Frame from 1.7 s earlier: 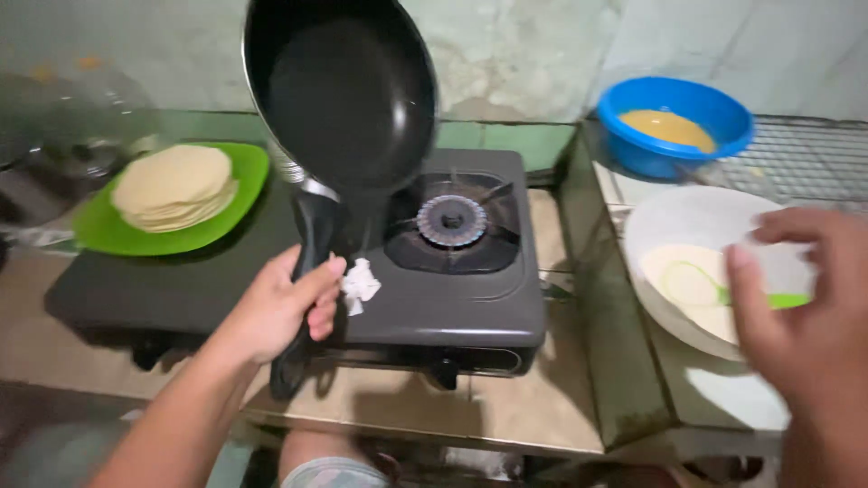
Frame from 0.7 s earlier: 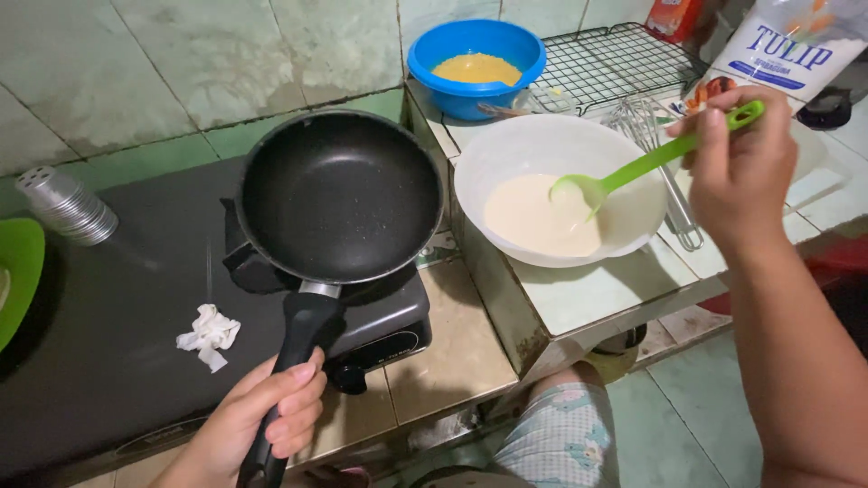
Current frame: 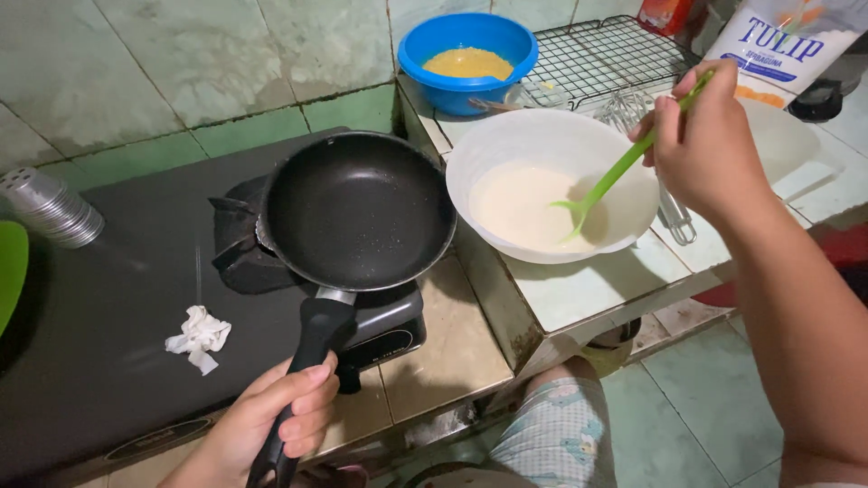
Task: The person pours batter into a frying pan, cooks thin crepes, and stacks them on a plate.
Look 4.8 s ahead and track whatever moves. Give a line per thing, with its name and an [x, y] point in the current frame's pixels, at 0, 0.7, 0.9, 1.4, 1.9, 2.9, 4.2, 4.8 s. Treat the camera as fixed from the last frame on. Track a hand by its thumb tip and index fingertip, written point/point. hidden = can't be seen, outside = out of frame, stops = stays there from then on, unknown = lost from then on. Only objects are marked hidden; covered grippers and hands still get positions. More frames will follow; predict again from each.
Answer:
black frying pan: [357, 217] [361, 211] [368, 205] [364, 215] [362, 213] [354, 218] [356, 238] [341, 244]
green plastic ladle: [617, 172] [611, 170] [598, 161] [604, 160] [627, 190] [607, 171] [592, 130] [440, 131]
left hand: [319, 366]/[325, 378] [324, 346]/[325, 359] [326, 343]/[317, 362] [317, 353]/[317, 365] [317, 350]/[303, 377] [304, 365]/[316, 370] [315, 379]/[319, 391] [307, 381]/[310, 397]
right hand: [663, 97]/[685, 92] [649, 113]/[677, 100] [642, 116]/[666, 102] [646, 134]/[664, 118] [704, 132]/[718, 127] [710, 117]/[722, 113] [705, 75]/[722, 62] [530, 42]/[539, 40]

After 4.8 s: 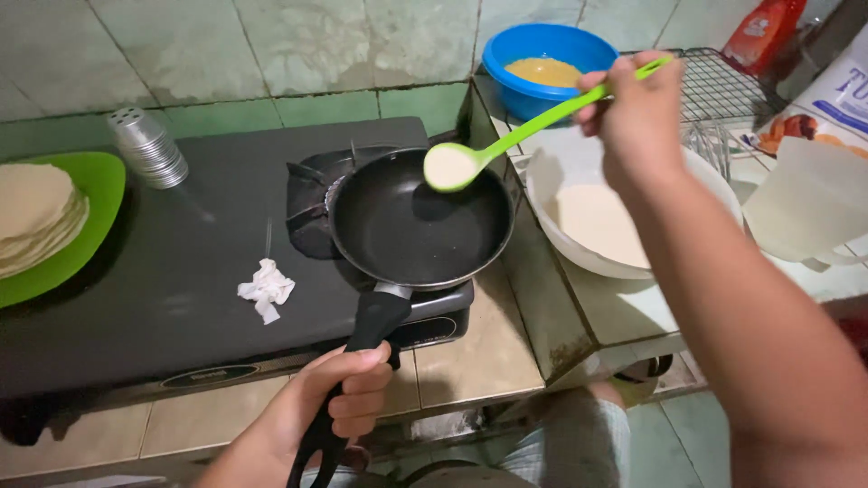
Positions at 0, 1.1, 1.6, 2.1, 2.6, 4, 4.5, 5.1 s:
black frying pan: [420, 225] [382, 175] [398, 178] [399, 176] [392, 186] [386, 195] [395, 143] [398, 117]
green plastic ladle: [518, 134] [459, 119] [477, 142] [487, 139] [462, 134] [389, 120] [397, 61] [424, 13]
left hand: [372, 348]/[371, 364] [352, 347]/[338, 364] [351, 321]/[321, 348] [375, 284]/[355, 316] [405, 277]/[398, 303] [411, 316]/[406, 338] [410, 321]/[411, 326] [423, 319]/[410, 330]
right hand: [625, 61]/[633, 60] [541, 93]/[564, 98] [544, 109]/[565, 114] [535, 135]/[553, 123] [510, 150]/[518, 128] [455, 159]/[461, 149] [468, 74]/[506, 107] [508, 51]/[544, 91]

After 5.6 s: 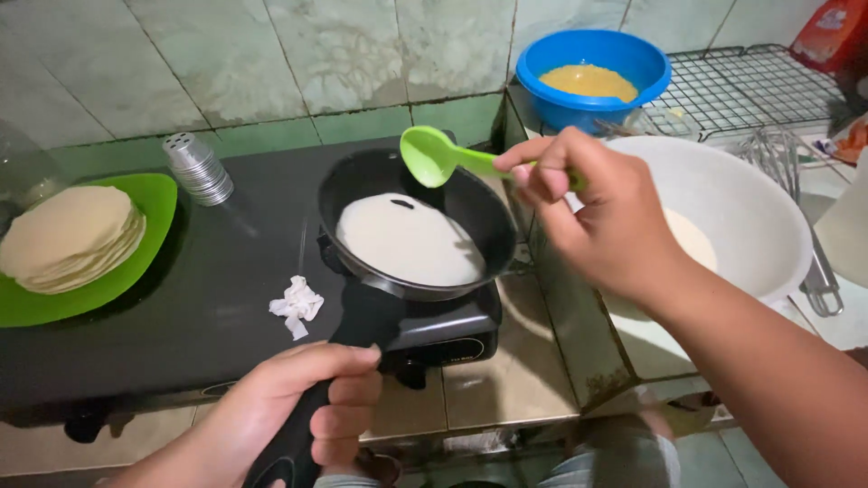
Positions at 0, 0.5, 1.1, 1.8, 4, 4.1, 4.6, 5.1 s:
black frying pan: [414, 230] [409, 236] [401, 230] [384, 234] [348, 167] [353, 173] [380, 236] [415, 264]
green plastic ladle: [461, 159] [456, 178] [426, 178] [376, 181] [709, 199] [707, 205] [690, 221] [715, 199]
left hand: [363, 355]/[333, 391] [365, 343]/[345, 377] [370, 349]/[377, 363] [366, 387]/[376, 389] [350, 400]/[346, 389] [353, 400]/[349, 390] [332, 430]/[336, 417] [328, 443]/[345, 429]
right hand: [524, 176]/[561, 188] [514, 210]/[531, 208] [491, 216]/[496, 207] [447, 226]/[450, 215] [846, 208]/[825, 209] [834, 212]/[830, 212] [773, 224]/[796, 223] outside

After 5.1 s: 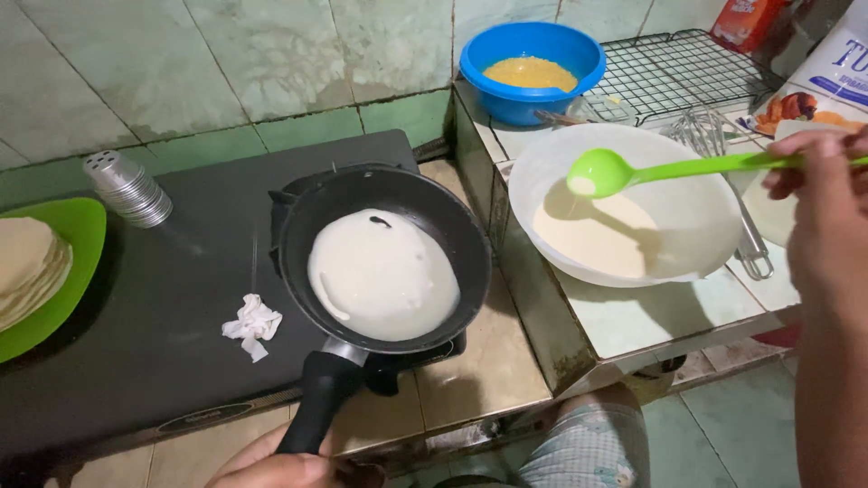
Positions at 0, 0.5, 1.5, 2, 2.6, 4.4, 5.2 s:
black frying pan: [382, 263] [425, 269] [418, 269] [401, 223] [303, 178] [310, 188] [310, 188]
green plastic ladle: [667, 171] [517, 181] [437, 197] [500, 86] hidden [555, 220] [555, 220]
green plate with a stack of crepes: [35, 277] [35, 277] [35, 277] [35, 277] [35, 277] [35, 277] outside
left hand: [309, 459]/[326, 441] [332, 472]/[351, 452] [331, 463]/[354, 451] [335, 433]/[351, 415] [309, 354]/[312, 351] outside/[91, 458] [7, 321]/outside
right hand: [824, 160]/[817, 166] [621, 156]/[650, 152] [496, 223]/[509, 211] [723, 92]/[733, 100] unknown

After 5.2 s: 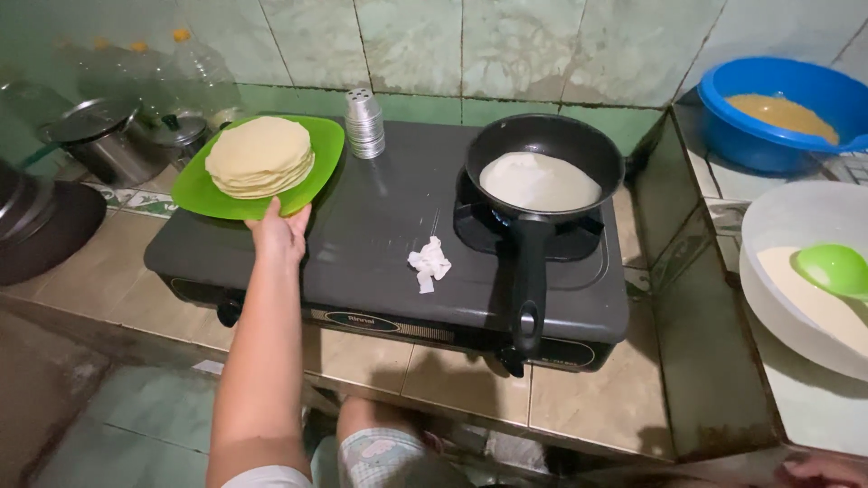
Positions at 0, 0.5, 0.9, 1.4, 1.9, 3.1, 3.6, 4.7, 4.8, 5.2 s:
green plate with a stack of crepes: [259, 167] [280, 207] [338, 260] stops
single thin crepe: [258, 148] [258, 148] [258, 148] [258, 148] [258, 148] [341, 253] [337, 250] [326, 250] [323, 251] [280, 263]
left hand: [276, 198]/[254, 195] [262, 266]/[242, 241] [278, 326]/[279, 296] [278, 316]/[283, 300] [293, 215]/[293, 203] [339, 210]/[337, 204] [338, 220]/[340, 204] [307, 220]/[296, 212] [300, 219]/[287, 212] [247, 232]/[224, 221]

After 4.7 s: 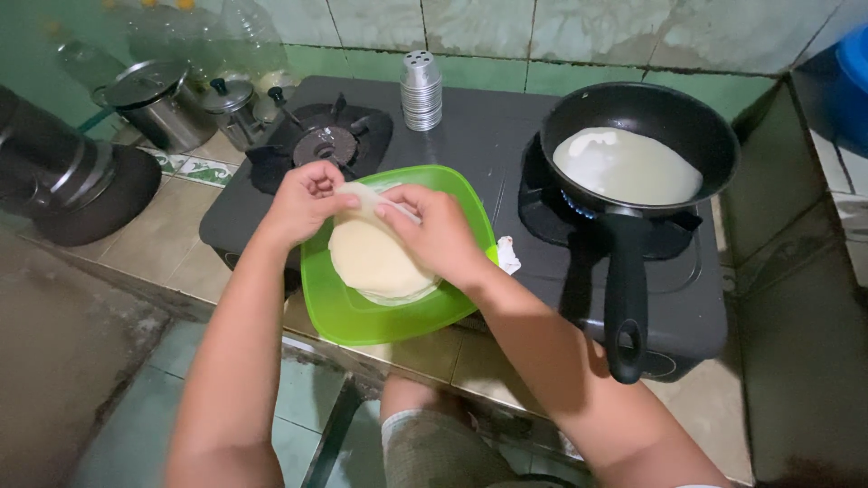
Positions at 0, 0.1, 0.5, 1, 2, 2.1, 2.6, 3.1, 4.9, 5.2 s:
green plate with a stack of crepes: [396, 255] [396, 255] [396, 255] [396, 255] [396, 255] [396, 255] [396, 255] [396, 255] [302, 128] [301, 125]
single thin crepe: [377, 240] [374, 242] [329, 258] [357, 235] [401, 235] [398, 235] stops
left hand: [355, 201]/[343, 192] [347, 200]/[334, 192] [293, 217]/[268, 203] [339, 185]/[319, 177] [393, 188]/[387, 181] [384, 188]/[378, 183] [347, 228]/[340, 212] [283, 279]/[274, 286] [306, 169]/[278, 150] [304, 163]/[283, 150]
right hand: [379, 211]/[380, 203] [370, 215]/[370, 207] [323, 231]/[323, 226] [374, 199]/[370, 194] [443, 198]/[456, 179] [446, 201]/[460, 178] [434, 238]/[438, 225] [411, 297]/[414, 282] outside [798, 478]/[787, 468]

